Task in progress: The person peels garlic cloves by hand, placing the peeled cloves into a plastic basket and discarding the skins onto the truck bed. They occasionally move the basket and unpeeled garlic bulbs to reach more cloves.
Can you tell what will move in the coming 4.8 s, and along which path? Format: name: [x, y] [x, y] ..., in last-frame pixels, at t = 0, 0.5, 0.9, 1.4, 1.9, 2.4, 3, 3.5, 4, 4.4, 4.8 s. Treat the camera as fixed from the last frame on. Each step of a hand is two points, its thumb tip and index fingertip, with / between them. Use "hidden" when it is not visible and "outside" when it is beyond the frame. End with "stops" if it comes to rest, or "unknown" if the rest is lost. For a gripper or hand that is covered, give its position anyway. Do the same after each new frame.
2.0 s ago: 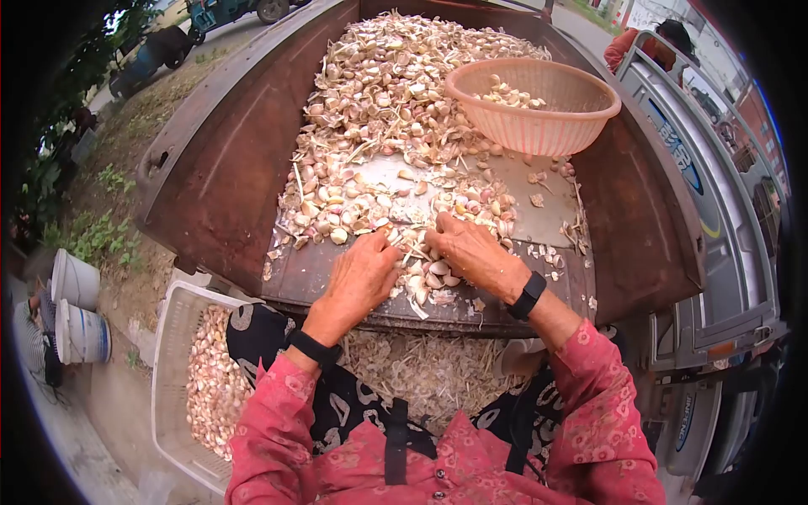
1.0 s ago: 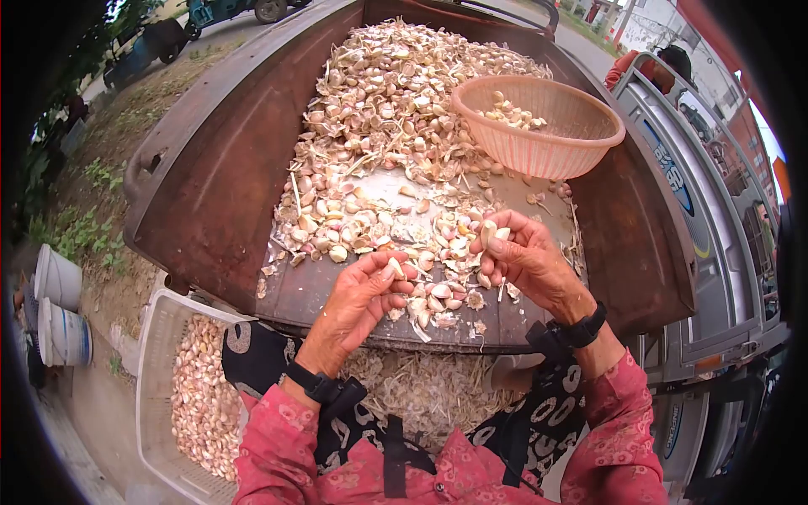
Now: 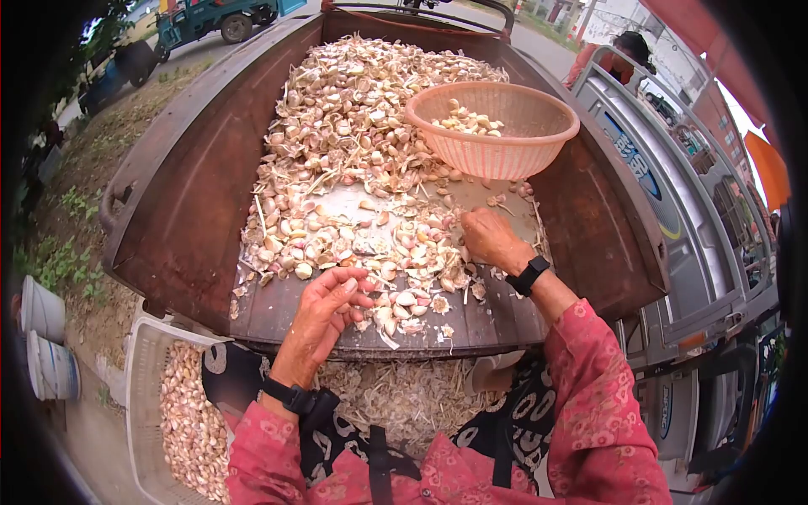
cream garlic clove: hidden [452, 244] [471, 464] hidden hidden hidden hidden hidden hidden hidden hidden
small pale garlic clove: hidden hidden hidden hidden hidden [437, 249] [401, 260] [473, 153] hidden hidden hidden
left hand: [353, 281]/[362, 273] [355, 281]/[364, 274] [357, 280]/[362, 275] [361, 279]/[365, 275] [357, 276]/[362, 274] [367, 281]/[370, 279] [353, 272]/[363, 276] outside/[428, 503] outside [334, 254]/[343, 262] [336, 259]/[346, 260]
right hand: [470, 233]/[464, 226] [463, 240]/[451, 237] [490, 468]/[456, 438] [531, 492]/[513, 455] [454, 237]/[446, 233] [438, 251]/[443, 247] [406, 261]/[393, 262] [486, 147]/[468, 149] [435, 242]/[435, 233] [439, 242]/[440, 237] [440, 231]/[439, 236]

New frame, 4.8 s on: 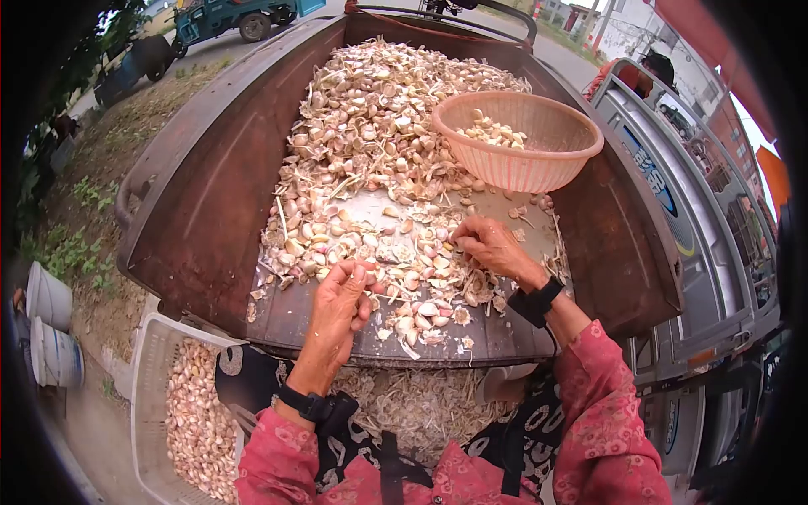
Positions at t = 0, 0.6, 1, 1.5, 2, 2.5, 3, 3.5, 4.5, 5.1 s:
yellowish garlic clove: [449, 244] [552, 291] [617, 381] [591, 362] [627, 390] hidden hidden hidden hidden hidden
white garlic clove: hidden hidden hidden [375, 290] [396, 306] hidden hidden hidden hidden hidden
left hand: [362, 267]/[372, 268] [359, 274]/[369, 274] [372, 280]/[379, 277] [372, 289]/[375, 276] [396, 308]/[399, 295] [394, 301]/[404, 305] [360, 261]/[371, 261] [400, 294]/[410, 307] [395, 331]/[410, 323] [340, 304]/[340, 304]
right hand: [465, 242]/[464, 247] [558, 293]/[553, 293] [622, 383]/[618, 380] [600, 361]/[586, 352] [634, 388]/[627, 382] [485, 364]/[478, 344] [449, 275]/[445, 272] [424, 300]/[413, 295] [461, 275]/[457, 252] [399, 278]/[394, 270]

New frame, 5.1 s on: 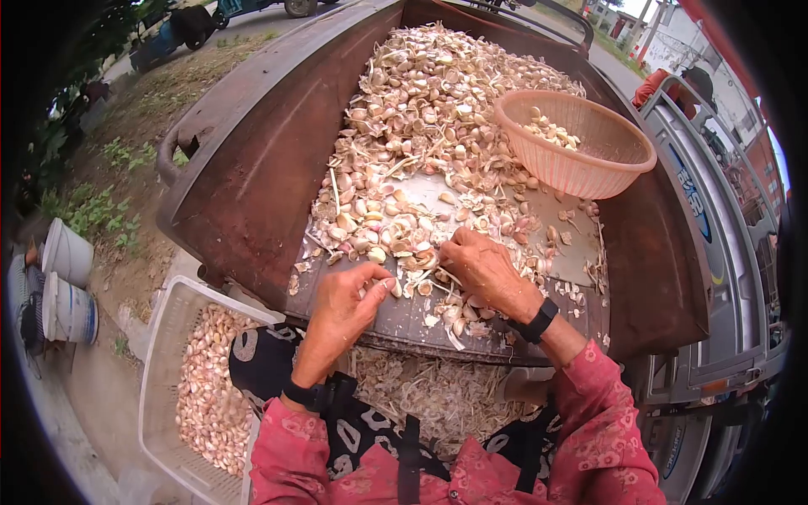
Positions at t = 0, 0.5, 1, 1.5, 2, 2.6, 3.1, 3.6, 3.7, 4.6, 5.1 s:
round cream garlic clove: [376, 255] [389, 265] [406, 278] hidden hidden hidden [415, 322] [438, 329] [441, 330] [470, 305] hidden
pinkish white garlic clove: hidden hidden hidden hidden [511, 256] [509, 292] [573, 460] [512, 405] [502, 395] [437, 332] hidden
left hand: [396, 286]/[394, 286] [391, 265]/[381, 256] [407, 275]/[415, 274] outside outside outside [412, 323]/[424, 305] [437, 328]/[442, 319] [438, 330]/[446, 320] [431, 306]/[445, 301] [461, 329]/[472, 286]
right hand: [454, 266]/[449, 257] [477, 254]/[468, 250] [527, 210]/[526, 199] [489, 242]/[489, 237] [521, 252]/[504, 246] [520, 291]/[508, 280] [591, 456]/[579, 442] outside outside [480, 315]/[474, 293] [468, 312]/[445, 318]

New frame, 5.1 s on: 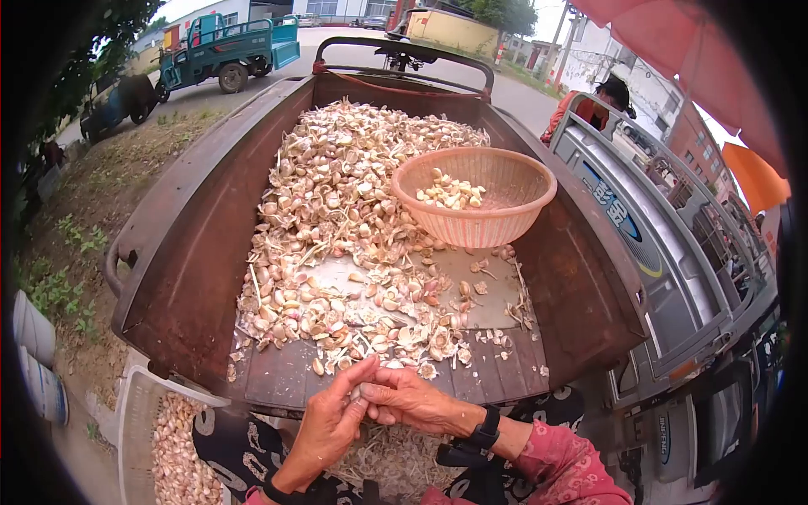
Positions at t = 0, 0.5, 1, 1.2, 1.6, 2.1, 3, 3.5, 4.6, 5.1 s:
plump white garlic clove: hidden hidden hidden [399, 361] [425, 462] [409, 467] [442, 481] hidden hidden hidden
handful of garlic cloves: hidden hidden [310, 373] [327, 407] [346, 413] [348, 408] [361, 387] [367, 376] hidden hidden
left hand: [367, 397]/[370, 359] [312, 362]/[305, 352] [313, 371]/[319, 367] [329, 388]/[337, 385] [356, 386]/[361, 382] [340, 381]/[362, 386] [373, 385]/[371, 370] [370, 386]/[362, 371] outside outside
right hand: [372, 381]/[356, 388] [438, 245]/[435, 227] [397, 369]/[393, 361] [403, 362]/[398, 356] [438, 459]/[419, 449] [418, 479]/[409, 452] [458, 476]/[440, 472] outside [386, 388]/[390, 373] [373, 378]/[383, 373]

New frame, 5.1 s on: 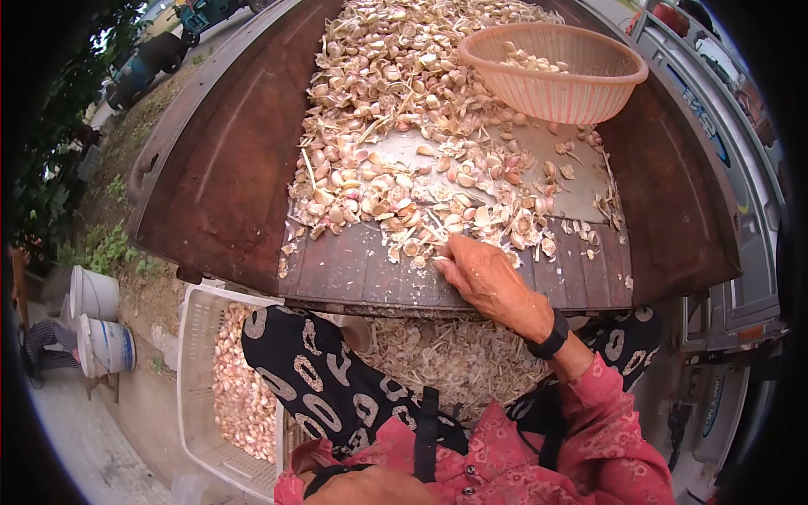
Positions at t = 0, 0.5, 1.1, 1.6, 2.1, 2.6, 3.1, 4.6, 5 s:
garlic clove with trailing skin: hidden [443, 304] [455, 300] [446, 307] [472, 306] [424, 277] hidden hidden hidden
handful of garlic cloves: hidden hidden [439, 322] [429, 323] [438, 328] [407, 298] [430, 264] [452, 272] [459, 270]
left hand: outside [431, 311]/[437, 284] [436, 291]/[454, 286] [425, 294]/[448, 286] [441, 295]/[461, 289] [405, 266]/[420, 257] [434, 228]/[450, 236] [437, 223]/[479, 243] [459, 246]/[479, 246]
right hand: [443, 266]/[455, 260] outside [483, 379]/[458, 361] [462, 331]/[456, 293] [505, 299]/[514, 289] [429, 457]/[404, 438] [523, 252]/[523, 235] [543, 285]/[533, 250] [536, 213]/[536, 196]

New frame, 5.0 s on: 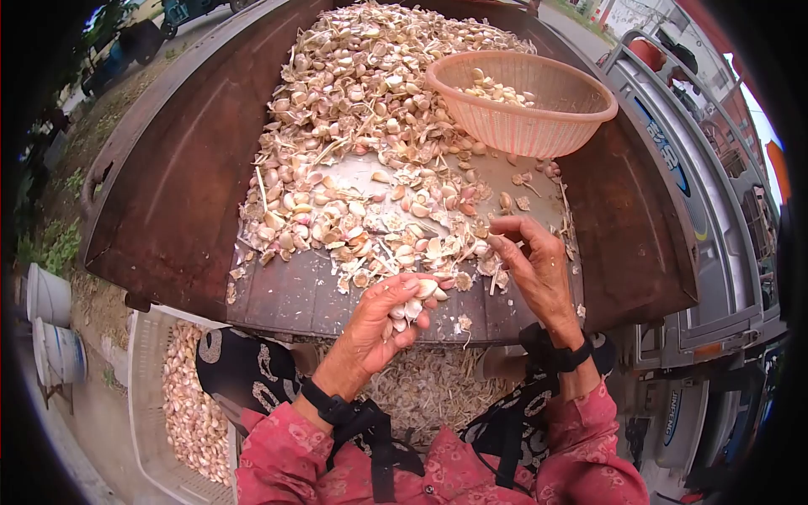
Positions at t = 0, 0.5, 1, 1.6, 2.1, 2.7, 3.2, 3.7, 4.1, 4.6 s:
handful of garlic cloves: [410, 306] [405, 311] [400, 301] [503, 133] hidden hidden [447, 305] [357, 341] [138, 416] hidden
garlic clove in loose husk: hidden hidden [484, 286] [555, 267] [571, 330] [583, 459] [472, 291] hidden hidden hidden
left hand: [412, 282]/[431, 281] [416, 294]/[433, 279] [408, 290]/[417, 277] [538, 124]/[519, 111] [605, 498]/[631, 491] [574, 445]/[591, 420] [470, 287]/[469, 282] [340, 302]/[364, 275] [118, 403]/[113, 385] [450, 369]/[435, 328]
right hand: [492, 249]/[492, 232] [494, 252]/[494, 239] [498, 288]/[487, 266] [560, 283]/[556, 252] [643, 500]/[655, 496] [584, 454]/[608, 431] [484, 300]/[487, 277] [506, 208]/[526, 199] [519, 203]/[517, 196] [455, 344]/[442, 310]

